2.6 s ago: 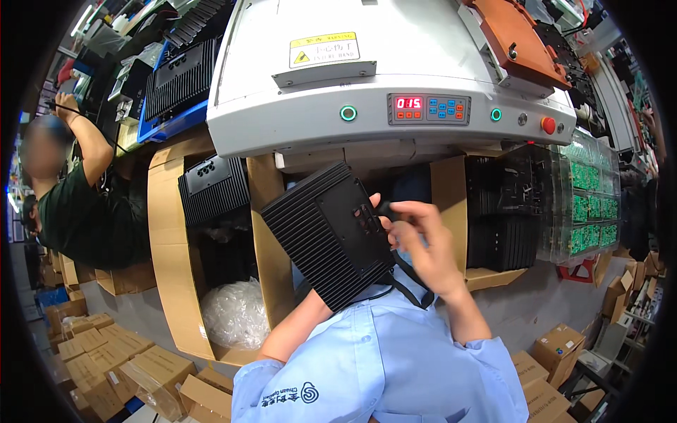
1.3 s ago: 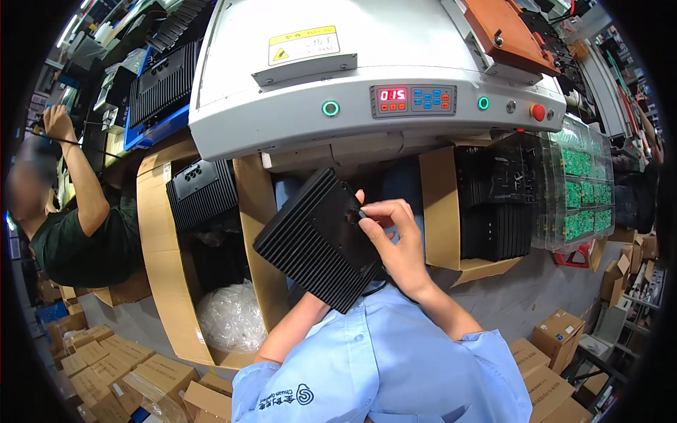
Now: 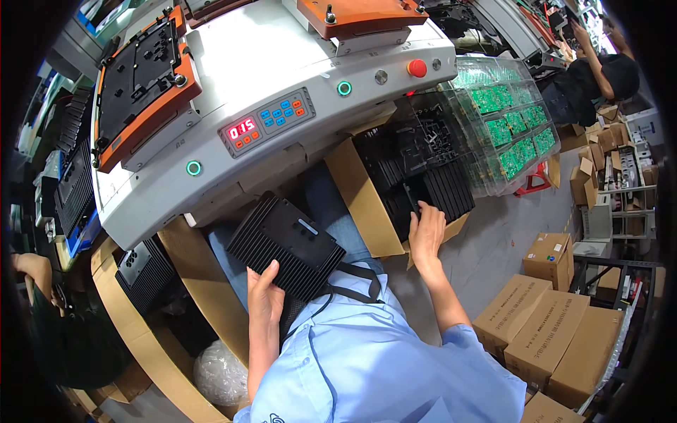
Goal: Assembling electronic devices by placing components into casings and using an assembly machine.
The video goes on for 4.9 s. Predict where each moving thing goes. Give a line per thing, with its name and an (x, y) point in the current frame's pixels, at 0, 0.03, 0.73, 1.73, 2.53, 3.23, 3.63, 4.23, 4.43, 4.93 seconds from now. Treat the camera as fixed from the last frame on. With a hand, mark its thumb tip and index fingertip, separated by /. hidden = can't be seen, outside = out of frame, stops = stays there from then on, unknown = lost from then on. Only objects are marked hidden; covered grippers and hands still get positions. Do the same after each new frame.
black ribbed casing: (286, 247) (286, 247) (282, 246) (286, 89) outside outside stops
flat black cover plate: (411, 201) (408, 201) (304, 229) hidden hidden hidden hidden hidden hidden hidden
left hand: (275, 264)/(261, 241) (275, 264)/(261, 241) (282, 258)/(273, 239) (229, 256)/(280, 259) (196, 286)/(194, 277) (204, 282)/(190, 282) stops
right hand: (417, 213)/(426, 199) (415, 214)/(422, 202) (321, 235)/(322, 208) (401, 62)/(389, 46) outside outside outside (414, 6)/(416, 8) (416, 7)/(413, 8) (340, 125)/(359, 93)

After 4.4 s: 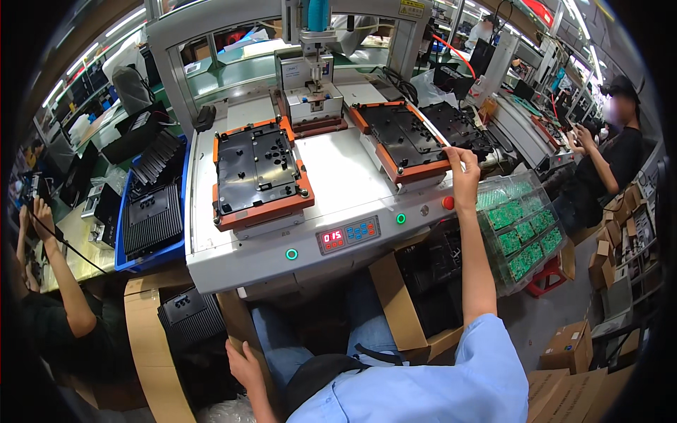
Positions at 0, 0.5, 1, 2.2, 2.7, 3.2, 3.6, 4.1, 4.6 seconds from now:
black ribbed casing: (256, 166) (256, 166) (256, 166) (271, 158) (249, 156) (452, 106) (506, 124) hidden hidden
left hand: (244, 344)/(227, 340) (244, 345)/(226, 340) (247, 345)/(228, 339) (245, 340)/(236, 339) (241, 339)/(230, 337) (240, 341)/(229, 338) (239, 339)/(228, 336) (215, 345)/(224, 341) (210, 349)/(202, 348)
right hand: (448, 150)/(446, 149) (391, 242)/(406, 218) (400, 227)/(402, 214) (283, 113)/(295, 120) (264, 157)/(279, 139) (482, 149)/(474, 139) (513, 138)/(515, 141) (498, 147)/(492, 146) (504, 174)/(503, 162)

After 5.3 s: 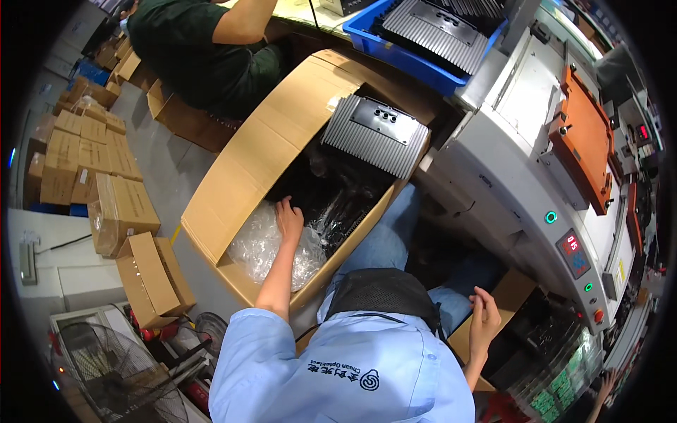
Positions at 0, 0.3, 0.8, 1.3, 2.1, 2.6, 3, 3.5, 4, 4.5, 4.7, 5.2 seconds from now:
black ribbed casing: hidden hidden hidden hidden (248, 191) (453, 272) (458, 284) (461, 278) (457, 273) (461, 270) (462, 268) (451, 270)
small button strip: hidden hidden hidden hidden hidden hidden hidden (501, 308) (489, 298) (498, 284) (495, 283) (482, 287)
left hand: (298, 205)/(289, 196) (285, 183)/(273, 177) (282, 178)/(273, 170) (268, 174)/(259, 165) (247, 220)/(250, 206) (429, 288)/(439, 268) (440, 299)/(446, 280) (449, 299)/(449, 271) (450, 296)/(448, 267) (449, 305)/(451, 271) (448, 309)/(451, 275) (430, 300)/(440, 271)

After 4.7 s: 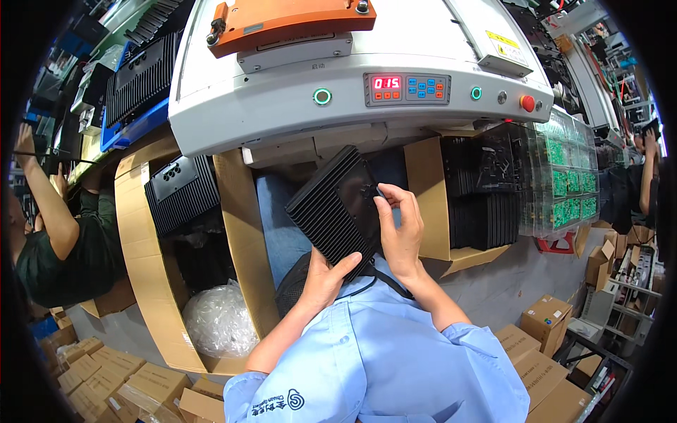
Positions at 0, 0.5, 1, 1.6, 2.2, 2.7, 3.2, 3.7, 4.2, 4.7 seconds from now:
black ribbed casing: (336, 210) (333, 219) (346, 213) (349, 218) (352, 221) (353, 221) (344, 217) (346, 230) (383, 132) outside
small button strip: (378, 191) (373, 204) (379, 209) (382, 211) (386, 218) (389, 219) hidden hidden hidden hidden
flat black cover plate: hidden hidden hidden hidden (462, 217) (470, 217) (373, 200) (368, 232) hidden hidden
left hand: (358, 255)/(337, 224) (340, 261)/(327, 228) (346, 249)/(335, 219) (349, 249)/(338, 220) (349, 249)/(341, 224) (346, 241)/(342, 224) (347, 241)/(337, 217) (308, 220)/(330, 215) (268, 223)/(332, 237) (236, 226)/(268, 210)
right hand: (380, 200)/(383, 187) (372, 212)/(370, 193) (459, 214)/(463, 208) (472, 226)/(487, 217) (449, 230)/(465, 217) (455, 232)/(478, 215) (362, 230)/(368, 199) (379, 263)/(363, 224) (447, 125)/(441, 134) outside

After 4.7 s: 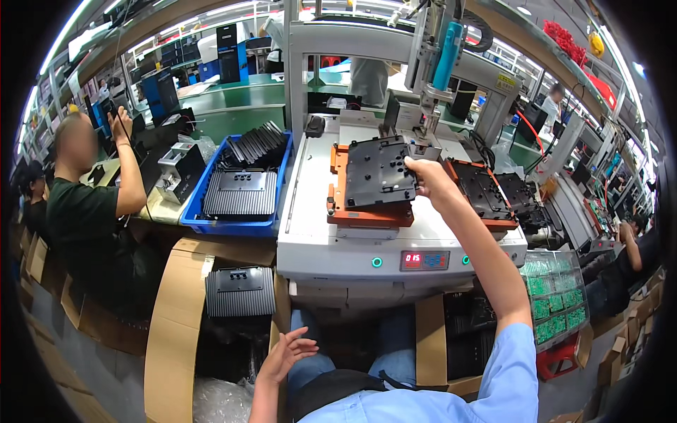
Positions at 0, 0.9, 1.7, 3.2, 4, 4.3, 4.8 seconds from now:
black ribbed casing: (380, 172) (364, 180) (361, 174) stops
left hand: (280, 333)/(306, 330) (270, 327)/(290, 321) stops
right hand: (405, 158)/(402, 168) (392, 174)/(400, 185) (389, 150)/(400, 159) (363, 284)/(378, 258) (333, 199)/(346, 203) (359, 255)/(367, 232) (364, 285)/(381, 260)

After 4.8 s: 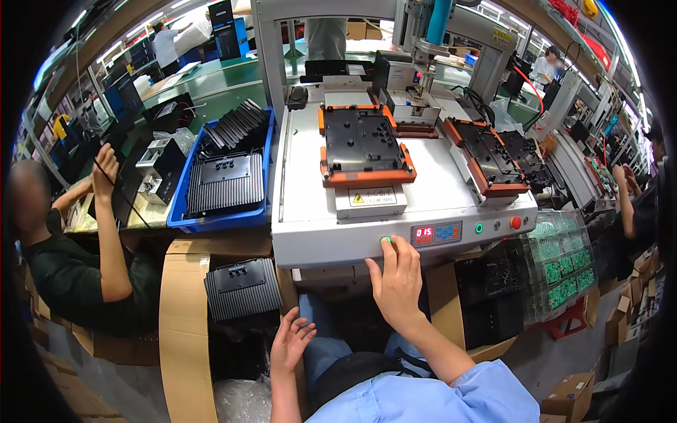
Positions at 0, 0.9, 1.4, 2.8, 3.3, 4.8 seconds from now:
left hand: (282, 321)/(294, 310) (237, 359)/(226, 357) (226, 361)/(210, 358) (211, 367)/(201, 356) (221, 374)/(210, 371) (372, 341)/(370, 329)
right hand: (372, 267)/(387, 238) (382, 340)/(381, 330) (387, 342)/(387, 334) (387, 344)/(387, 338) (385, 343)/(385, 339) (491, 321)/(496, 313)

